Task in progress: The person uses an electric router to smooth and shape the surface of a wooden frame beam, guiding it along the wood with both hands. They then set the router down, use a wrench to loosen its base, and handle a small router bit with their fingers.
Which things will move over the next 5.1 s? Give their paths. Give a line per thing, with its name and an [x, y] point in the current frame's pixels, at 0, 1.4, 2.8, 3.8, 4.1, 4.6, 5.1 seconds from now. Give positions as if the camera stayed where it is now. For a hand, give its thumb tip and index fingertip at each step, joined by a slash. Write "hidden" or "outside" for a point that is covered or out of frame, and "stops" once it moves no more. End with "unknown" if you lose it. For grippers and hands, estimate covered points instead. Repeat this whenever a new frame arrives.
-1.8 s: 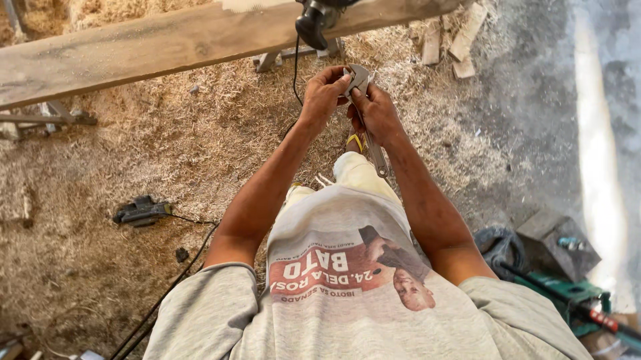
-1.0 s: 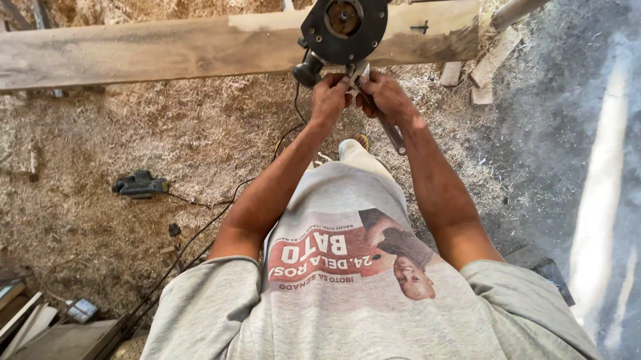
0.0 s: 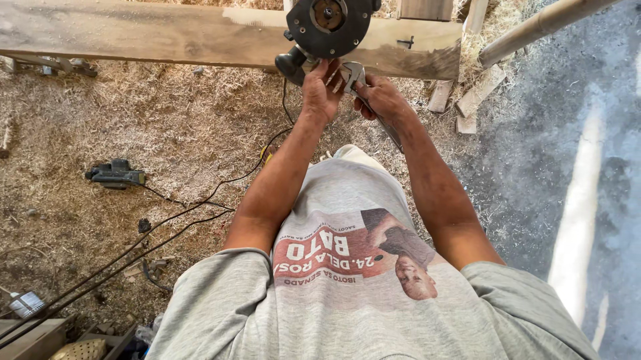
black electric router: [327, 22] [327, 22] [327, 22] [345, 25] [344, 17] [336, 21] [319, 37]
silver adjustable wrench: [374, 106] [366, 106] [358, 114] [358, 123] [373, 115] [379, 102] [362, 91]
left hand: [324, 52]/[331, 49] [325, 55]/[334, 60] [329, 59]/[333, 56] [331, 70]/[333, 71] [319, 60]/[319, 66] [307, 10]/[293, 4] [298, 27]/[292, 31]
right hand: [356, 81]/[351, 88] [350, 74]/[343, 88] [346, 68]/[347, 88] [346, 76]/[344, 96] [361, 70]/[357, 88] [369, 77]/[368, 77] [354, 58]/[355, 58]

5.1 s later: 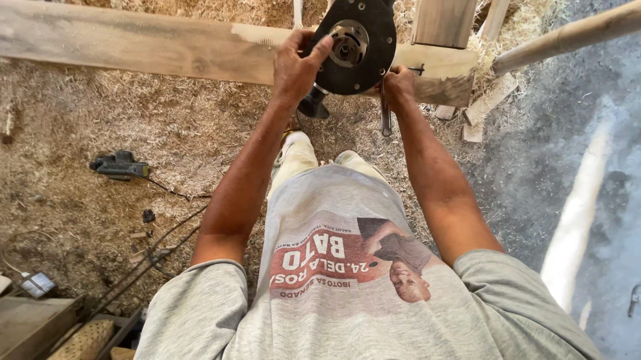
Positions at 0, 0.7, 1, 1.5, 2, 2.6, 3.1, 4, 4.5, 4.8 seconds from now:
black electric router: [350, 46] [363, 44] [361, 48] [365, 45] [363, 46] [362, 50] stops
silver adjustable wrench: [386, 98] [387, 124] [384, 129] [369, 124] [359, 122] [372, 123] [372, 121] [365, 117] stops
left hand: [331, 39]/[323, 40] [341, 39]/[337, 43] [336, 38]/[332, 48] [340, 35]/[335, 43] [341, 36]/[333, 43] [338, 42]/[332, 47] [336, 39]/[327, 42] stops
right hand: [381, 65]/[381, 64] [377, 92]/[374, 103] [373, 92]/[370, 102] [363, 84]/[362, 89] [359, 85]/[358, 90] [366, 84]/[363, 93] [361, 85]/[359, 93] [359, 83]/[353, 91] [355, 84]/[351, 92] [360, 89]/[352, 95]

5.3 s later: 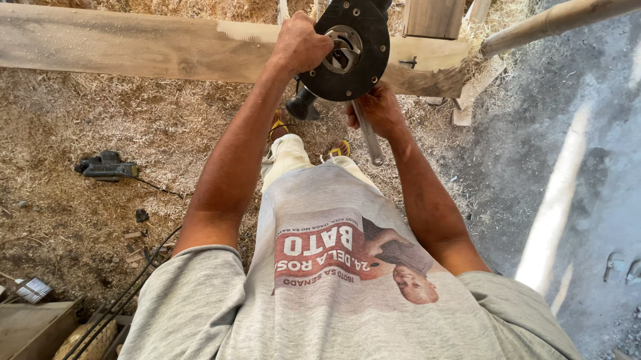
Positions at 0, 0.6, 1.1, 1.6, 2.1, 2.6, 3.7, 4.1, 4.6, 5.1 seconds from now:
silver adjustable wrench: [363, 120] [407, 95] [410, 86] [362, 126] [352, 121] [358, 124] [423, 78] [378, 93] [383, 99] [383, 99]
left hand: [321, 42]/[313, 44] [324, 42]/[319, 43] [321, 41]/[318, 39] [324, 41]/[320, 43] [327, 41]/[323, 42] [327, 45]/[329, 47] [327, 42]/[323, 39] [330, 51]/[335, 45] [340, 48]/[346, 40] [343, 43]/[347, 37]
right hand: [352, 87]/[347, 101] [371, 85]/[370, 87] [382, 93]/[379, 95] [352, 106]/[348, 108] [345, 97]/[340, 103] [347, 98]/[345, 108] [407, 78]/[405, 84] [369, 49]/[373, 51] [397, 40]/[405, 30] [370, 48]/[362, 43]

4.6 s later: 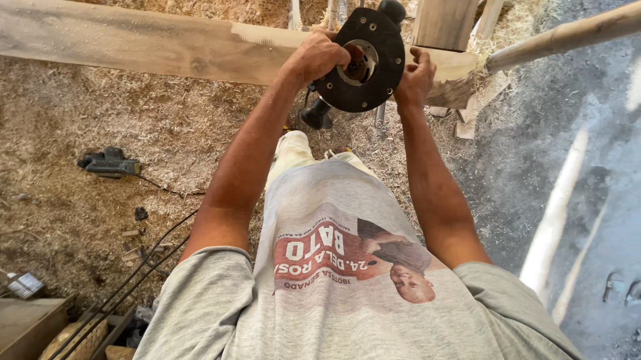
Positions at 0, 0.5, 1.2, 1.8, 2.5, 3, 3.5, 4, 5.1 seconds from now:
black electric router: [360, 62] [360, 58] [367, 54] [367, 57] [360, 61] [362, 64] [368, 71] [368, 73] [357, 62]
small black router bit piece: hidden hidden hidden hidden [375, 45] [370, 53] [377, 56] [419, 80] [401, 83]
left hand: [345, 61]/[351, 54] [348, 56]/[353, 50] [362, 49]/[363, 40] [357, 52]/[350, 43] [341, 55]/[347, 44] [358, 72]/[364, 61] [362, 85]/[368, 70] [354, 76]/[360, 58] [345, 59]/[341, 54]
right hand: [401, 55]/[410, 46] [374, 63]/[367, 58] [365, 66]/[369, 50] [361, 68]/[369, 57] [367, 57]/[374, 40] [365, 65]/[371, 46] [373, 63]/[382, 48] [412, 77]/[417, 72] [375, 93]/[389, 73]

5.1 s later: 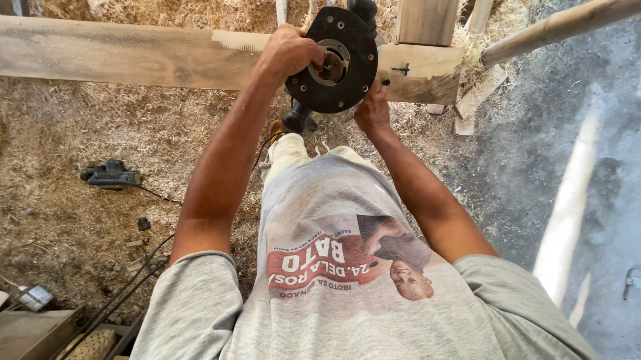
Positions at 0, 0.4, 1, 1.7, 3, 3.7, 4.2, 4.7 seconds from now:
black electric router: [333, 62] [334, 63] [343, 62] [342, 60] [344, 60] [343, 61] [348, 56] [339, 57]
silver adjustable wrench: [369, 102] [387, 72] [415, 77] [408, 74] [406, 78] [400, 81] [373, 99] [359, 113]
left hand: [319, 60]/[316, 55] [318, 61]/[321, 58] [326, 56]/[327, 60] [327, 57]/[331, 59] [330, 56]/[335, 56] [341, 64]/[328, 55] [343, 59]/[329, 33] [325, 46]/[324, 41]
right hand: [359, 94]/[372, 73] [384, 76]/[381, 80] [411, 71]/[407, 72] [401, 72]/[397, 71] [399, 74]/[397, 75] [389, 84]/[386, 85] [359, 65]/[359, 67] [354, 59]/[355, 58]

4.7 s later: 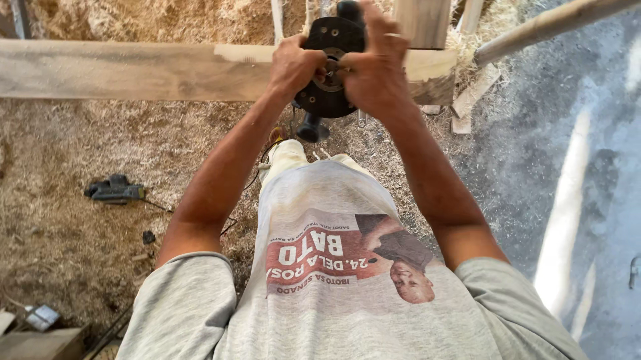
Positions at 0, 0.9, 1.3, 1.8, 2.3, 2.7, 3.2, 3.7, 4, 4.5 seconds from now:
black electric router: [334, 68] [338, 68] [335, 71] [332, 69] [334, 72] [332, 69] [319, 73] stops
small metal collet sleeve: hidden hidden hidden hidden hidden [330, 61] [323, 51] [368, 93] [379, 99] [397, 97]
left hand: [319, 58]/[319, 52] [325, 38]/[326, 50] [323, 40]/[326, 55] [321, 36]/[325, 56] [323, 38]/[327, 53] [299, 41]/[310, 49] [323, 62]/[324, 11] [365, 98]/[366, 52] [375, 103]/[385, 58] [394, 101]/[396, 56]
right hand: [348, 69]/[349, 67] [329, 70]/[335, 65] [334, 73]/[341, 65] [324, 76]/[329, 74] [334, 66]/[338, 61] [340, 69]/[336, 58] [343, 73]/[355, 52] [379, 90]/[378, 81] [391, 96]/[396, 95] [432, 88]/[427, 102]

